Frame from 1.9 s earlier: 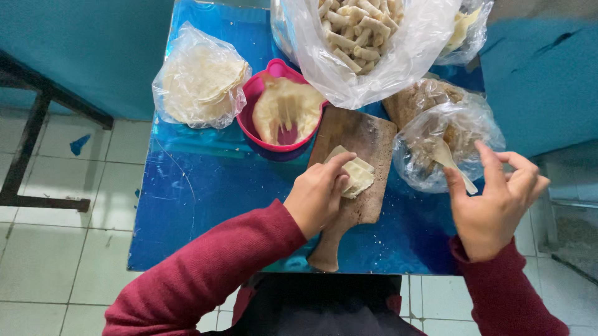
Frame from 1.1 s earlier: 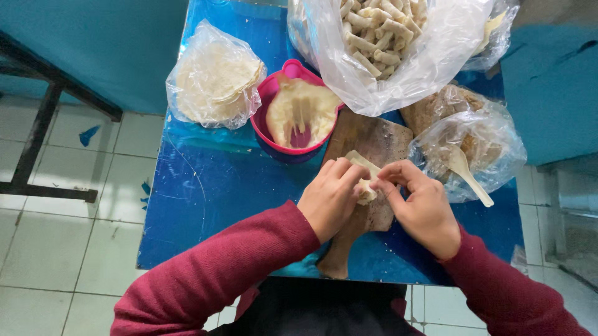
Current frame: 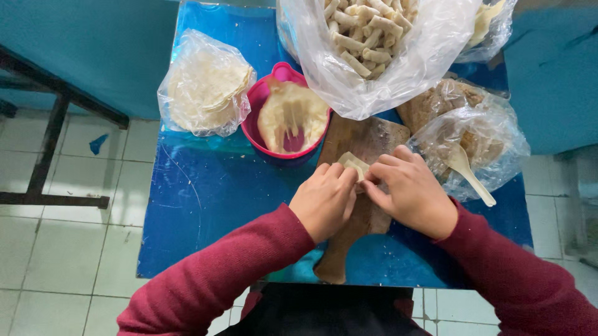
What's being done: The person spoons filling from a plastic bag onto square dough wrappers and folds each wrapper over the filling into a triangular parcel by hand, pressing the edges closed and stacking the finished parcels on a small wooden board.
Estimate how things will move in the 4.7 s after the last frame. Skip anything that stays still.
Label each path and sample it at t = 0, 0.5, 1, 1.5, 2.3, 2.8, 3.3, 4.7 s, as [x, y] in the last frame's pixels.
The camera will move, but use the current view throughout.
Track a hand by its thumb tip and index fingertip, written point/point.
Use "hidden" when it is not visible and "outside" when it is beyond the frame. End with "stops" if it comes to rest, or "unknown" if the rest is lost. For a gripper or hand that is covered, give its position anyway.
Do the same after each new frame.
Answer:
thin dough wrapper: [356, 172] [353, 170] [350, 169] [347, 167] [346, 171] [345, 166] [344, 163] [387, 131]
left hand: [352, 192]/[351, 183] [338, 192]/[351, 184] [335, 196]/[342, 185] [332, 187]/[341, 182] [334, 187]/[340, 176] [333, 187]/[338, 178] [333, 186]/[342, 170] [365, 314]/[380, 270]
right hand: [367, 187]/[372, 182] [372, 189]/[359, 179] [366, 190]/[358, 181] [360, 180]/[358, 174] [358, 179]/[358, 175] [355, 179]/[353, 173] [354, 175]/[351, 168] [413, 138]/[404, 128]

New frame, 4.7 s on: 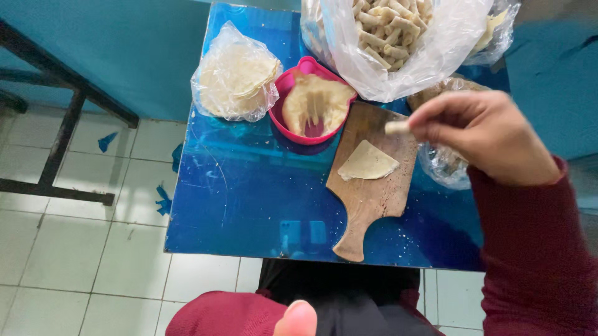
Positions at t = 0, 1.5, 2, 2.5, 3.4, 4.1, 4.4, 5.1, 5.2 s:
cream plastic spoon: hidden [501, 156] [407, 163] [391, 166] [466, 161] [474, 166] stops
left hand: [384, 286]/[395, 249] [336, 174]/[330, 169] [342, 176]/[332, 168] [356, 172]/[346, 160] [343, 170]/[341, 150] [348, 184]/[354, 161] [345, 191]/[359, 176] [353, 190]/[351, 181] [353, 186]/[350, 181]
right hand: [423, 133]/[414, 124] [526, 159]/[520, 161] [429, 169]/[424, 162] [416, 183]/[408, 173] [448, 172]/[459, 159] [377, 179]/[375, 173] [366, 187]/[370, 176] [368, 188]/[367, 179] [369, 192]/[369, 180]

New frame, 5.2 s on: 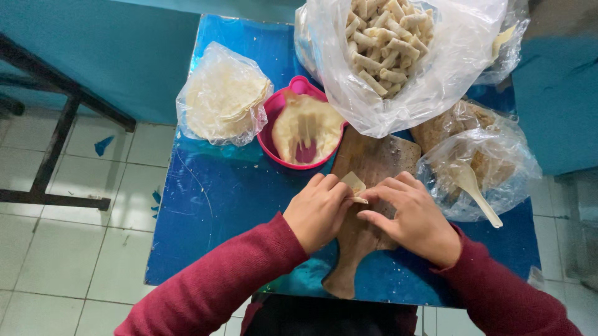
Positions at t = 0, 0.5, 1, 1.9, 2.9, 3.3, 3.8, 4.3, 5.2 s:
thin dough wrapper: [354, 189] [354, 185] [352, 183] [352, 180] [355, 196] [353, 190] [352, 192] [349, 185] [347, 200]
left hand: [349, 204]/[346, 199] [345, 187]/[341, 181] [339, 199]/[343, 193] [339, 191]/[339, 185] [342, 205]/[345, 198] [340, 195]/[343, 192] [342, 198]/[343, 194] [335, 194]/[339, 184] [358, 209]/[349, 153]
right hand: [365, 211]/[366, 198] [359, 190]/[370, 187] [363, 199]/[358, 192] [359, 191]/[358, 186] [363, 203]/[363, 198] [365, 191]/[362, 188] [361, 195]/[360, 191] [369, 194]/[353, 182] [375, 193]/[375, 165]

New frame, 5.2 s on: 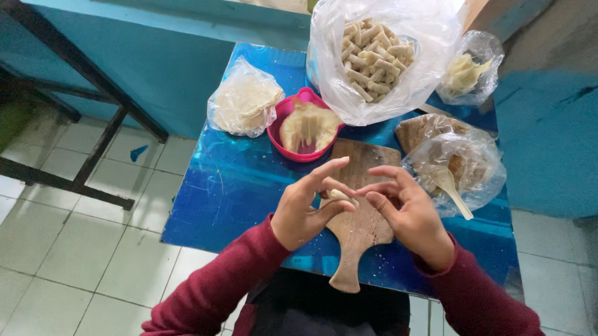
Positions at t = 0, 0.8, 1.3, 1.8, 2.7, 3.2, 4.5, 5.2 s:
thin dough wrapper: [341, 197] [377, 68] stops
clear plastic bag of wrappers: [245, 100] [245, 100] [249, 96] [245, 91] [256, 131] [257, 132] [244, 119] [244, 119]
stack of dough wrappers: hidden hidden [273, 96] [204, 55] [337, 211] [393, 164] [365, 211] [369, 219]
left hand: [351, 207]/[344, 154] [255, 33]/[248, 8] [277, 103]/[284, 68] [207, 41]/[209, 40] [317, 213]/[324, 195] [284, 178]/[280, 128] [354, 192]/[379, 192] [360, 213]/[378, 194]
right hand: [369, 198]/[371, 174] [369, 204]/[373, 185] [376, 200]/[378, 183] [369, 202]/[371, 186] [346, 241]/[342, 187] [398, 176]/[393, 156] [373, 202]/[371, 190] [376, 206]/[371, 197]

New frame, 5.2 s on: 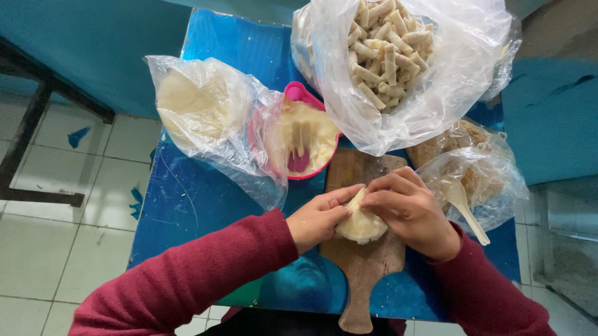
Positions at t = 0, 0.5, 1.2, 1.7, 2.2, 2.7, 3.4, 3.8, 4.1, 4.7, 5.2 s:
stack of dough wrappers: [361, 219] [360, 234] [357, 286] [361, 226] [353, 212] [365, 245] [365, 283] [364, 282] [365, 284] [363, 283] [370, 270]
thin dough wrapper: hidden hidden [348, 198] [357, 187] stops
thin dough wrapper: hidden hidden hidden hidden hidden [390, 192] [387, 185] [350, 205] [359, 202] stops
left hand: [351, 212]/[367, 188] [348, 224]/[371, 199] [342, 276]/[387, 267] [341, 226]/[365, 189] [341, 222]/[350, 171] [347, 251]/[368, 209] [346, 284]/[381, 263] [345, 283]/[382, 265] [346, 283]/[382, 266] [342, 284]/[379, 265] [346, 272]/[381, 245]
right hand: [370, 208]/[365, 200] [371, 230]/[365, 221] [356, 193]/[353, 163] [381, 184]/[386, 169] [366, 230]/[363, 220] [412, 168]/[406, 162] [382, 202]/[385, 197] [380, 198]/[375, 185] [381, 198]/[385, 196] [373, 201]/[377, 197] [375, 201]/[380, 186]

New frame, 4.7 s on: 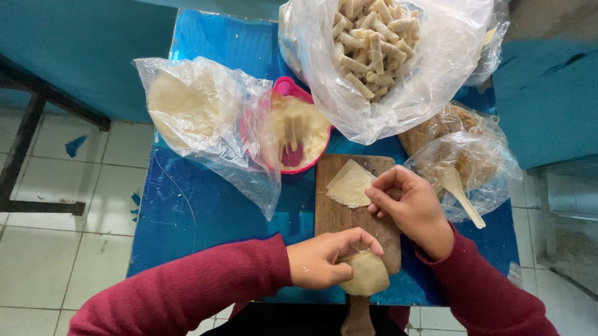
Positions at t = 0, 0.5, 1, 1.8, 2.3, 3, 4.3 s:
stack of dough wrappers: [365, 273] [371, 261] [359, 218] [377, 259] [385, 297] [386, 276] [365, 235]
thin dough wrapper: hidden hidden hidden [409, 177] [360, 186] [355, 190] [352, 183]
left hand: [344, 276]/[380, 255] [348, 264]/[381, 235] [340, 224]/[356, 175] [359, 273]/[380, 211] [359, 303]/[409, 265] [355, 283]/[398, 243] [349, 241]/[366, 197]
right hand: [372, 192]/[375, 189] [373, 192]/[377, 177] [372, 217]/[375, 203] [432, 168]/[419, 163] [363, 204]/[361, 196] [356, 218]/[353, 202] [372, 179]/[381, 179]

